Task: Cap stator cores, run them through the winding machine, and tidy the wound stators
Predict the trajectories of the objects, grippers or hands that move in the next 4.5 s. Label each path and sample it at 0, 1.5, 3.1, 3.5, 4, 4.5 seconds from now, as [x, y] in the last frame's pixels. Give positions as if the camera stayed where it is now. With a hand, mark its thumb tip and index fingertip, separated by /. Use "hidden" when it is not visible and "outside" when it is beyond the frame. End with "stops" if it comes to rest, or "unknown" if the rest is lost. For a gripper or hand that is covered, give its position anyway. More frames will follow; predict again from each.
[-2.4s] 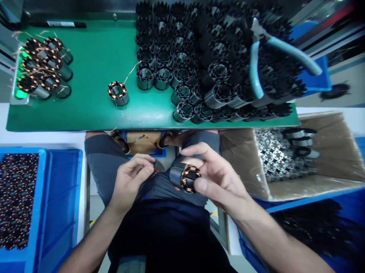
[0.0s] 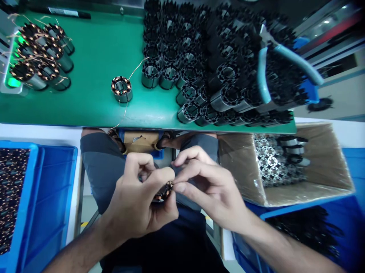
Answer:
copper-wound stator: [163, 190] [165, 197] [103, 85] stops
copper-wound stator: [55, 77] hidden [17, 79] [171, 200] [187, 168] [190, 169]
left hand: [167, 183]/[172, 176] [169, 200]/[183, 200] [64, 96]/[57, 98] [174, 209]/[171, 178] [157, 187]/[158, 192] [166, 168]/[167, 174]
right hand: [170, 186]/[173, 186] [184, 211]/[196, 216] unknown

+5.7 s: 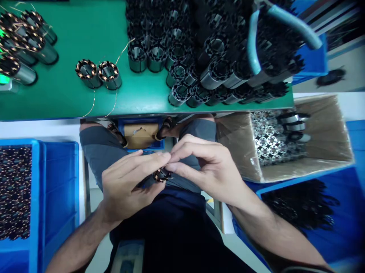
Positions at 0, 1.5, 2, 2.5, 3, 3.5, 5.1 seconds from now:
copper-wound stator: [161, 174] [157, 173] [165, 180] [170, 175] [167, 176] [169, 177] [103, 85]
copper-wound stator: [18, 71] [18, 71] hidden hidden hidden hidden [15, 96]
left hand: [161, 173]/[167, 160] [162, 166]/[166, 166] [172, 180]/[176, 173] [174, 178]/[187, 167] [170, 182]/[174, 170] [170, 182]/[175, 169] [37, 96]/[20, 94]
right hand: [164, 168]/[168, 162] [166, 173]/[168, 174] [177, 177]/[182, 180] [188, 182]/[186, 177] [190, 195]/[207, 184] [187, 190]/[212, 189] unknown

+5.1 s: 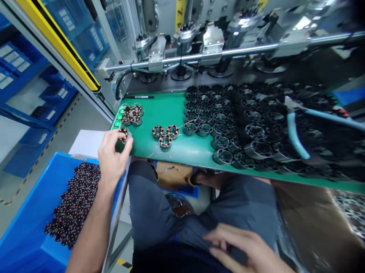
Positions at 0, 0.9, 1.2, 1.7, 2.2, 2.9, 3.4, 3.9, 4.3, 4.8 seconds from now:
copper-wound stator: [122, 138] [249, 203] [228, 208] [224, 220] [217, 223] [215, 213] [213, 217] [212, 231] [225, 236] [227, 236]
left hand: [135, 141]/[129, 140] [192, 207]/[203, 213] [216, 211]/[211, 199] [219, 216]/[216, 214] [228, 247]/[220, 200] [230, 218]/[223, 203] [227, 218]/[221, 206] [217, 210]/[225, 233] [227, 241]/[229, 232] [228, 242]/[245, 250]

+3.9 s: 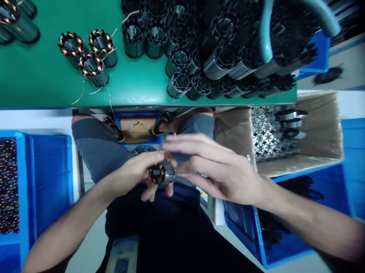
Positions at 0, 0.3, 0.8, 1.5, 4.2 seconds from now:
copper-wound stator: [161, 174] [172, 173] [174, 174] [177, 178] [54, 63]
copper-wound stator: [20, 23] [20, 23] hidden hidden [174, 150]
left hand: [165, 154]/[173, 170] [174, 177]/[175, 170] [173, 181]/[187, 182] [175, 180]/[186, 174] unknown
right hand: [177, 173]/[181, 176] [178, 171]/[185, 178] [188, 190]/[187, 189] [184, 190]/[204, 190] [180, 145]/[167, 136]

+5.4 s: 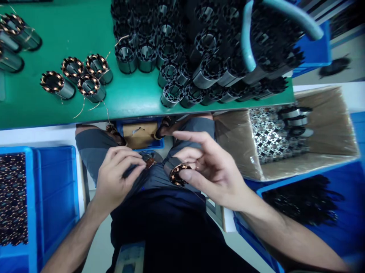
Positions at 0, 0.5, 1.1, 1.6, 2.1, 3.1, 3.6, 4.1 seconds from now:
copper-wound stator: [179, 173] [160, 184] [150, 171] [148, 176] [150, 178] [166, 193] [167, 186] [167, 180]
left hand: [147, 167]/[147, 168] [167, 185]/[165, 171] [170, 173]/[154, 160] [164, 172]/[155, 163] [155, 168]/[159, 171] [168, 187]/[175, 179] unknown
right hand: [174, 174]/[170, 137] [166, 172]/[170, 172] [167, 177]/[168, 172] [165, 170]/[164, 160] [158, 175]/[161, 175] [176, 198]/[188, 197] [176, 196]/[193, 200] [182, 195]/[197, 198]

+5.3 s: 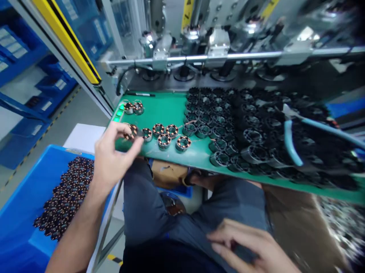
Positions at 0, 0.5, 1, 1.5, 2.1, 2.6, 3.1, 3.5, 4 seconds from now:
copper-wound stator: [131, 133] [215, 210] [229, 201] [216, 214] [210, 212] [202, 213] [195, 205] [195, 209] [194, 212]
left hand: [143, 142]/[135, 134] [200, 216]/[206, 216] [193, 202]/[193, 198] [194, 202]/[195, 204] [208, 234]/[195, 197] [208, 218]/[206, 206] [212, 220]/[196, 195] [210, 219]/[201, 200] [202, 214]/[201, 207]
right hand: [208, 237]/[203, 233] [219, 214]/[204, 194] [227, 211]/[228, 185] [213, 222]/[210, 197] [210, 220]/[206, 189] [237, 201]/[235, 206] [209, 220]/[214, 213] [209, 219]/[211, 217] [199, 209]/[198, 209]

